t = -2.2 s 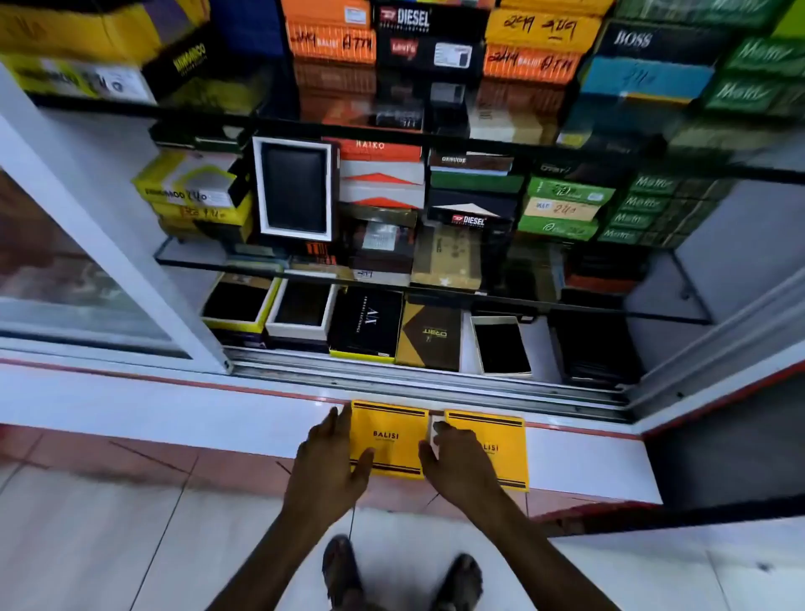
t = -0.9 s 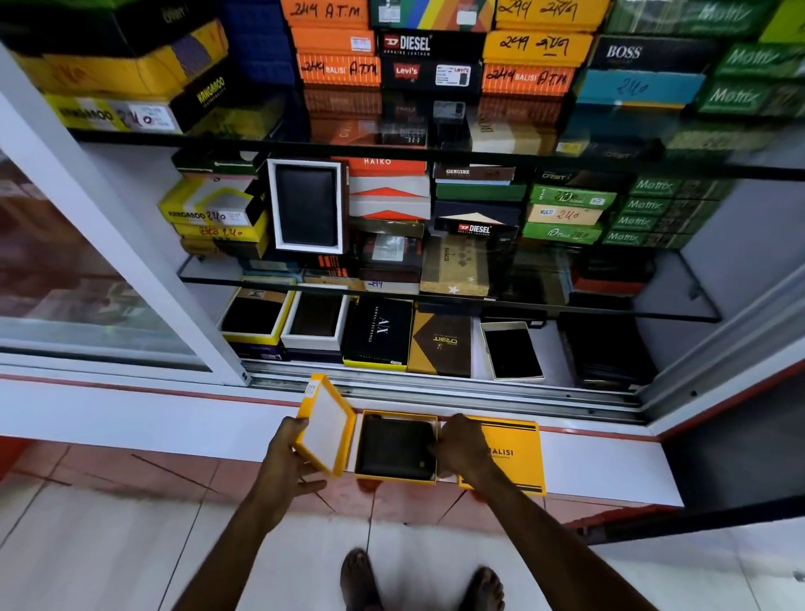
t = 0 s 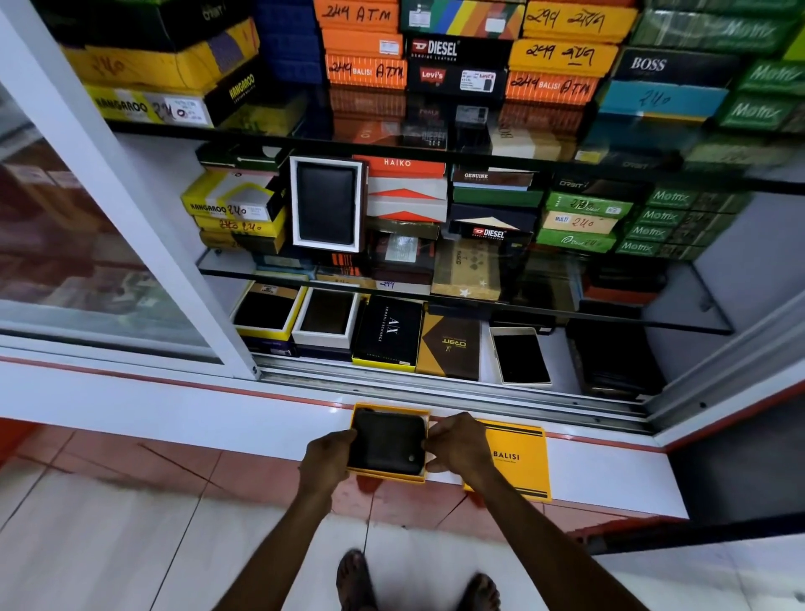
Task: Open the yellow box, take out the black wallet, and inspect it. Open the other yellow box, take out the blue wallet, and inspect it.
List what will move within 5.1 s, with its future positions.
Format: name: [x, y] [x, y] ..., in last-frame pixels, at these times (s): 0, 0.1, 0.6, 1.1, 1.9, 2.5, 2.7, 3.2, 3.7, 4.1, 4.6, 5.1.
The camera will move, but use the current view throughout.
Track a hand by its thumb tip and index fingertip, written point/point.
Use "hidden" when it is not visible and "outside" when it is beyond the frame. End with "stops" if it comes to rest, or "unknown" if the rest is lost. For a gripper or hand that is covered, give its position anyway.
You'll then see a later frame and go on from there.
yellow Balisi wallet box: [507, 460] [507, 460] [507, 460] [511, 458] [527, 462] [532, 460] [537, 462] [524, 461] [524, 463] [536, 466] [553, 466] [553, 466]
blue zip wallet: hidden hidden hidden hidden [527, 462] [536, 460] [541, 461] [527, 461] [520, 463] [526, 461] [544, 381] [536, 356]
left hand: [351, 428]/[356, 439] [354, 429]/[357, 441] [459, 476]/[464, 419] [500, 458]/[480, 439] [508, 416]/[495, 418] [482, 435]/[482, 439] [470, 448]/[475, 448] [486, 454]/[496, 462] [486, 441]/[489, 451] [489, 431]/[497, 442] [504, 363]/[507, 371] [493, 339]/[490, 350]
right hand: [425, 449]/[426, 450] [425, 458]/[431, 449] [504, 470]/[516, 425] [547, 462]/[546, 466] [558, 418]/[542, 430] [574, 475]/[579, 497] [582, 470]/[585, 492] [565, 478]/[561, 485] [540, 453]/[548, 446] [532, 445]/[549, 439] [588, 371]/[568, 362] [594, 341]/[568, 327]

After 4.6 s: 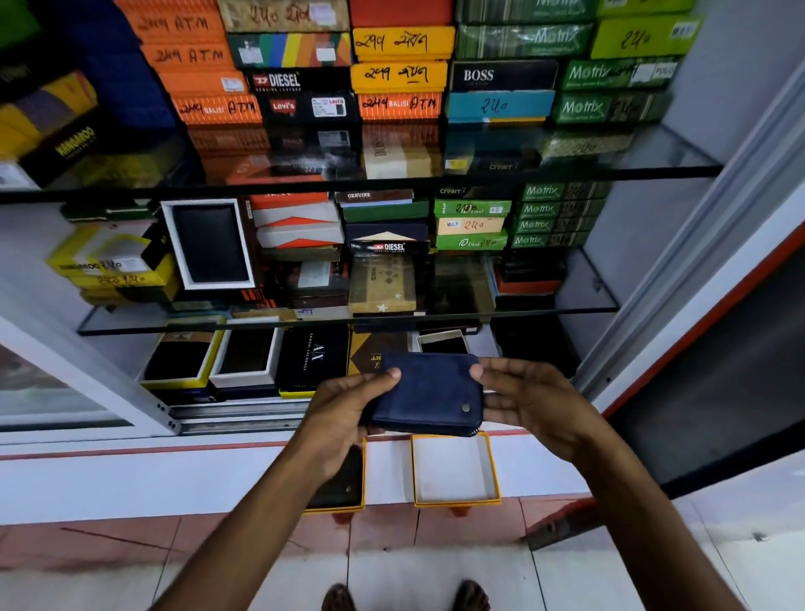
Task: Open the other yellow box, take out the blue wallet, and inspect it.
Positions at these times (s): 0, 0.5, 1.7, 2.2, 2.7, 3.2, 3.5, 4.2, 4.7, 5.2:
blue zip wallet: [426, 393] [399, 373] [348, 346] [379, 322] [373, 309] [380, 349] [394, 375] [413, 352] [431, 352] [451, 432]
left hand: [397, 379]/[406, 385] [364, 361]/[374, 370] [334, 337]/[341, 346] [357, 336]/[370, 336] [362, 323]/[378, 325] [350, 378]/[376, 343] [362, 378]/[395, 352] [374, 346]/[392, 332] [378, 364]/[383, 358] [422, 443]/[411, 417]
right hand: [474, 373]/[461, 367] [459, 347]/[446, 334] [417, 302]/[424, 312] [439, 326]/[435, 328] [390, 372]/[395, 369] [468, 294]/[459, 289] [425, 305]/[420, 303] [489, 293]/[450, 330] [491, 364]/[486, 351] [482, 436]/[489, 417]

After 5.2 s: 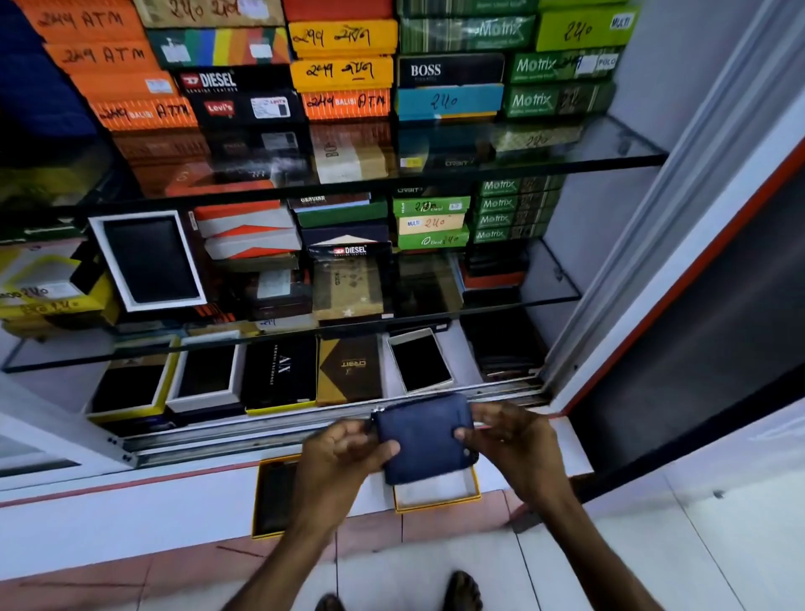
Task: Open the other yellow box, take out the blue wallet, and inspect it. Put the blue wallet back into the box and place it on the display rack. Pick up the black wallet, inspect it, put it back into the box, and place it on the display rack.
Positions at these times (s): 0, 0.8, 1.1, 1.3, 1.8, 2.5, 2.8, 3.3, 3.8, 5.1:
yellow Balisi wallet box: [287, 495] [287, 495] [287, 495] [287, 495] [287, 495] [287, 495] [287, 495] [295, 495] [296, 496] [276, 507]
yellow Balisi wallet box: [435, 479] [433, 468] [430, 444] [415, 388] [396, 242] [415, 235] stops
black zip wallet: [280, 495] [280, 495] [280, 495] [280, 495] [280, 495] [280, 495] [280, 495] [289, 497] [291, 495] [241, 464]
blue zip wallet: [425, 437] [432, 469] [428, 444] [414, 388] [396, 244] [415, 238] stops
left hand: [397, 451]/[383, 425] [413, 469]/[395, 490] [403, 455]/[391, 446] [377, 406]/[360, 381] [360, 258]/[339, 234] [387, 250]/[367, 229] [360, 294]/[339, 253] [267, 495]/[264, 482] [278, 507]/[268, 490] [246, 410]/[272, 429]
right hand: [456, 438]/[462, 418] [459, 460]/[463, 460] [461, 435]/[468, 427] [452, 382]/[463, 368] [437, 246]/[452, 226] [447, 243]/[459, 224] [424, 283]/[434, 244] [348, 473]/[341, 468] [306, 496]/[325, 469] [282, 383]/[269, 372]

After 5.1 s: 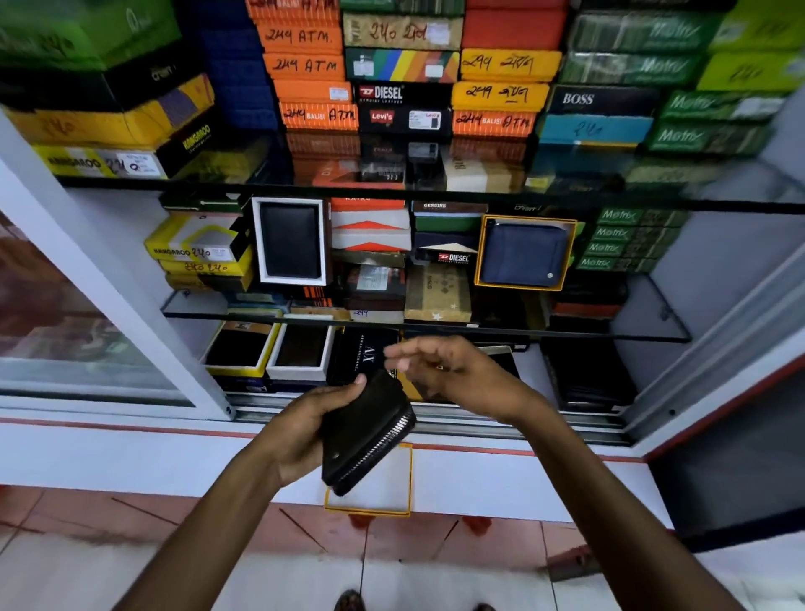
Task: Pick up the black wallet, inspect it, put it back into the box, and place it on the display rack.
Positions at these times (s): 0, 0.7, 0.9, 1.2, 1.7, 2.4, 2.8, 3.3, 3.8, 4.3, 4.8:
black zip wallet: [365, 431] [369, 382] [381, 362] [414, 354] [404, 327] [429, 360] [443, 399] [435, 357] [442, 343] [396, 393] [369, 472]
left hand: [367, 385]/[385, 407] [362, 355]/[377, 371] [363, 348]/[385, 362] [391, 363]/[402, 365] [398, 333]/[403, 331] [411, 356]/[420, 362] [433, 385]/[440, 384] [412, 338]/[423, 347] [379, 369]/[405, 336] [361, 416]/[362, 373] [351, 464]/[341, 470]
right hand: [403, 367]/[388, 355] [416, 357]/[409, 346] [404, 395]/[392, 378] [469, 341]/[470, 325] [427, 388]/[443, 371] [495, 308]/[530, 301] [439, 343]/[460, 318] [506, 313]/[477, 345] [501, 374]/[508, 350] [448, 410]/[450, 380] [401, 463]/[404, 453]

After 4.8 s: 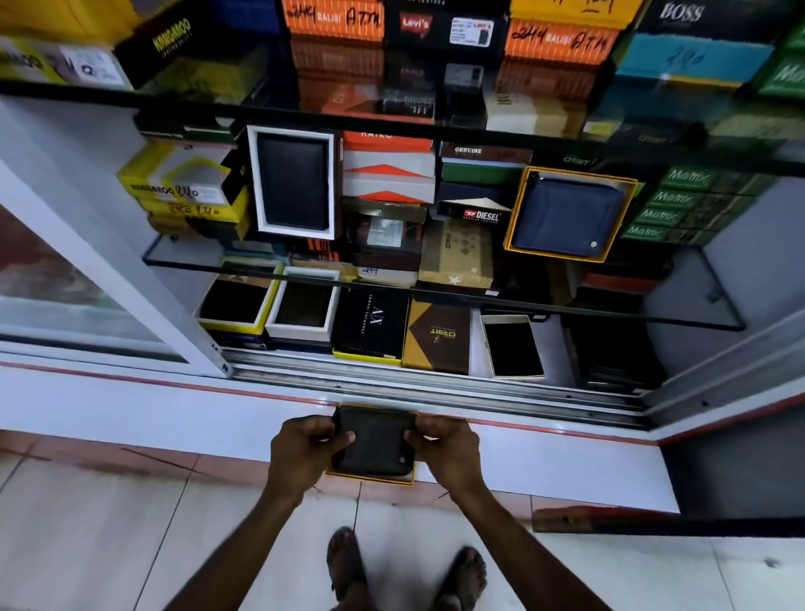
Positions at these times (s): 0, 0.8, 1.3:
yellow Balisi wallet box: [372, 447] [381, 390] [433, 201]
black zip wallet: [374, 441] [381, 387] [433, 200]
left hand: [355, 433]/[345, 438] [347, 390]/[336, 378] [400, 205]/[387, 182]
right hand: [408, 434]/[411, 423] [424, 398]/[432, 380] [479, 214]/[496, 188]

